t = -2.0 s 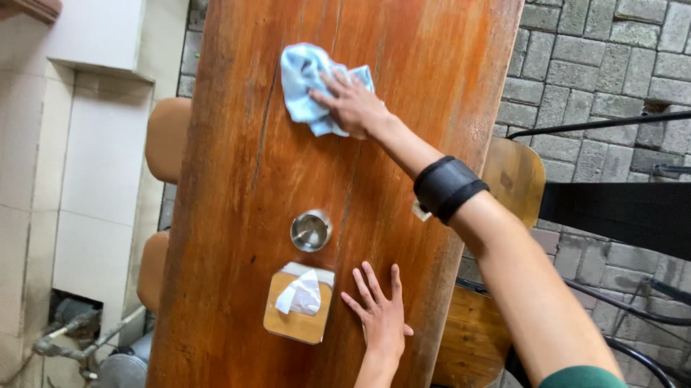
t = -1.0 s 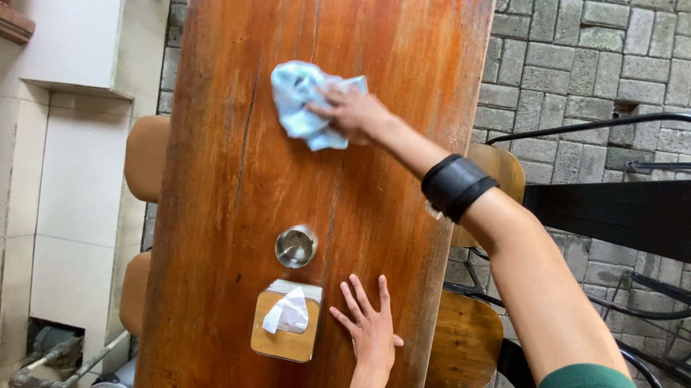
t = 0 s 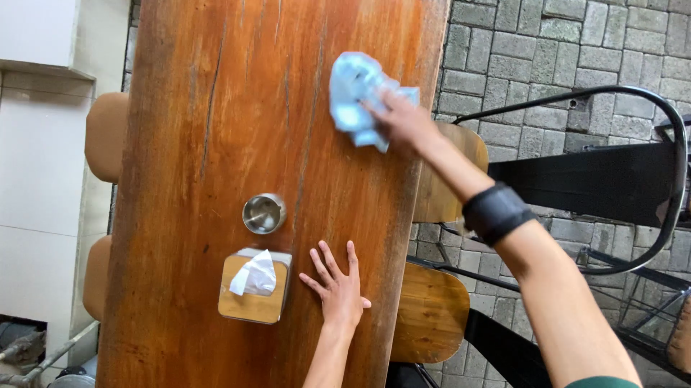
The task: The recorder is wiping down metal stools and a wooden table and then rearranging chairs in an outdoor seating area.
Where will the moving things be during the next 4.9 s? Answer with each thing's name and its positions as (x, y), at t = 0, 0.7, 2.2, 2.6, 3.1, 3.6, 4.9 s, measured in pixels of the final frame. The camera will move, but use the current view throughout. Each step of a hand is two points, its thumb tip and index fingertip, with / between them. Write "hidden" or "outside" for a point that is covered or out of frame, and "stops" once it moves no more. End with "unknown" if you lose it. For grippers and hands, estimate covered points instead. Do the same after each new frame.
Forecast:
light blue cloth: (365, 99) (362, 174) (215, 82) (287, 12) (245, 12) (264, 28) (385, 68)
left hand: (369, 305)/(348, 243) (369, 298)/(349, 235) (355, 294)/(342, 235) (365, 297)/(344, 233) (363, 293)/(342, 232) (362, 299)/(341, 237) (357, 301)/(334, 240)
right hand: (391, 123)/(366, 100) (382, 195)/(360, 174) (221, 83)/(226, 81) (291, 36)/(288, 26) (261, 23)/(261, 17) (277, 50)/(273, 44) (387, 105)/(376, 72)

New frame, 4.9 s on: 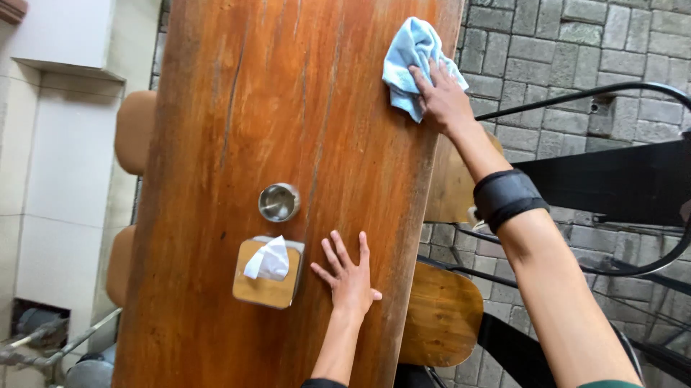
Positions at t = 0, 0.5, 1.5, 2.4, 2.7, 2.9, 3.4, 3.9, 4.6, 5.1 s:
light blue cloth: (419, 67) (382, 225) outside outside outside outside outside outside outside (246, 341)
left hand: (380, 298)/(360, 233) (382, 304)/(365, 269) outside outside outside outside outside outside outside outside
right hand: (418, 104)/(410, 71) (387, 250)/(373, 227) outside outside outside outside outside outside outside (247, 362)/(241, 336)

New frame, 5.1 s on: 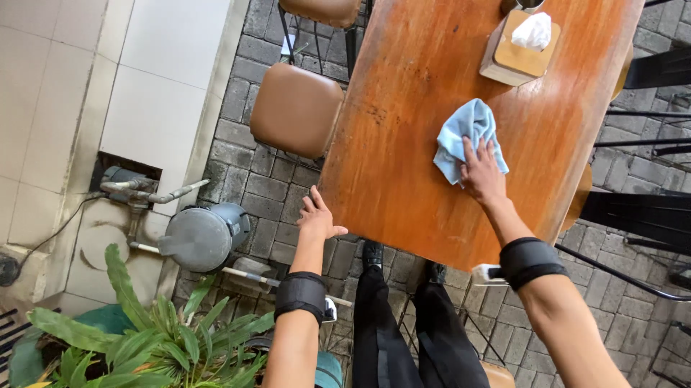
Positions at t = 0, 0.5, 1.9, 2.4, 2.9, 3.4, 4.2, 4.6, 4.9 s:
light blue cloth: (469, 142) (365, 187) (347, 175) (466, 131) (423, 249) (489, 253) (421, 250) (477, 281) (494, 269)
left hand: (345, 231)/(310, 187) (345, 230)/(309, 187) (345, 232)/(313, 186) (343, 233)/(307, 188) (338, 236)/(303, 190) (354, 247)/(337, 212) (424, 240)/(421, 224) (500, 265)/(494, 240) (496, 273)/(514, 244)
right hand: (461, 165)/(466, 137) (386, 201)/(367, 186) (358, 195)/(342, 176) (457, 155)/(463, 127) (431, 272)/(420, 250) (486, 273)/(493, 247) (427, 299)/(418, 274) (517, 339)/(517, 302) (622, 357)/(630, 337)

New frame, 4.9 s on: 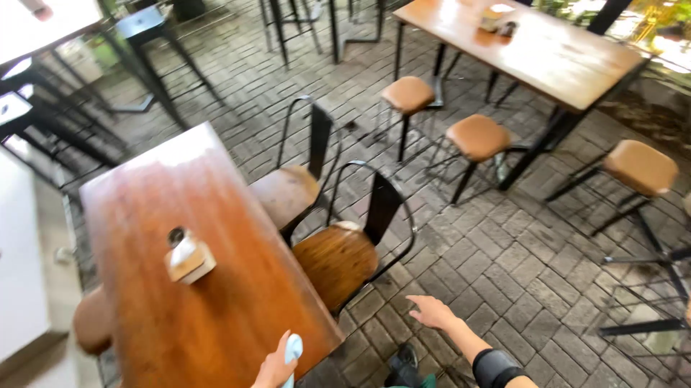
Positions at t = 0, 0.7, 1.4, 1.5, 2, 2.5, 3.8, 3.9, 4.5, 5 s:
light blue cloth: (293, 356) (365, 235) (492, 128) (519, 122) (584, 99) (526, 119) (482, 146) (482, 147) (474, 143) (545, 58)
left hand: (295, 357)/(289, 327) (368, 224)/(358, 207) (494, 134)/(490, 123) (524, 129)/(520, 120) (589, 98)/(573, 102) (517, 111)/(509, 113) (473, 142)/(457, 142) (472, 144)/(456, 143) (465, 141)/(453, 141) (538, 54)/(536, 63)
right hand: (410, 313)/(405, 295) (432, 199)/(433, 181) (548, 138)/(544, 133) (585, 137)/(582, 131) (650, 112)/(646, 104) (590, 79)/(582, 75) (491, 128)/(491, 129) (490, 124)/(488, 126) (484, 131)/(489, 125) (493, 126)/(493, 121)

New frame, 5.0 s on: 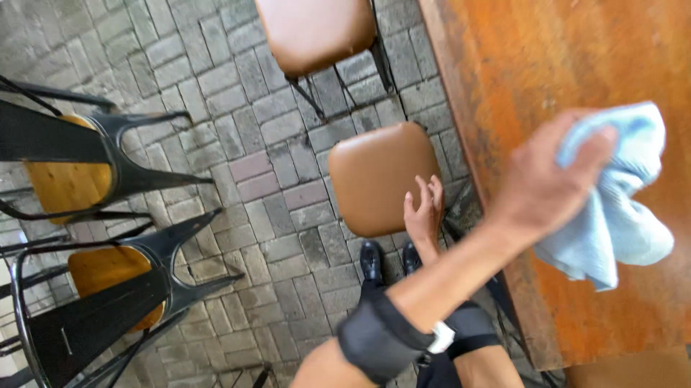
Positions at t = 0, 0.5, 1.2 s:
light blue cloth: (607, 196) (563, 256) hidden
left hand: (617, 135)/(607, 129) (493, 193)/(464, 147) (317, 91)/(295, 86)
right hand: (409, 193)/(420, 177) (393, 214)/(400, 196) (426, 36)/(444, 22)

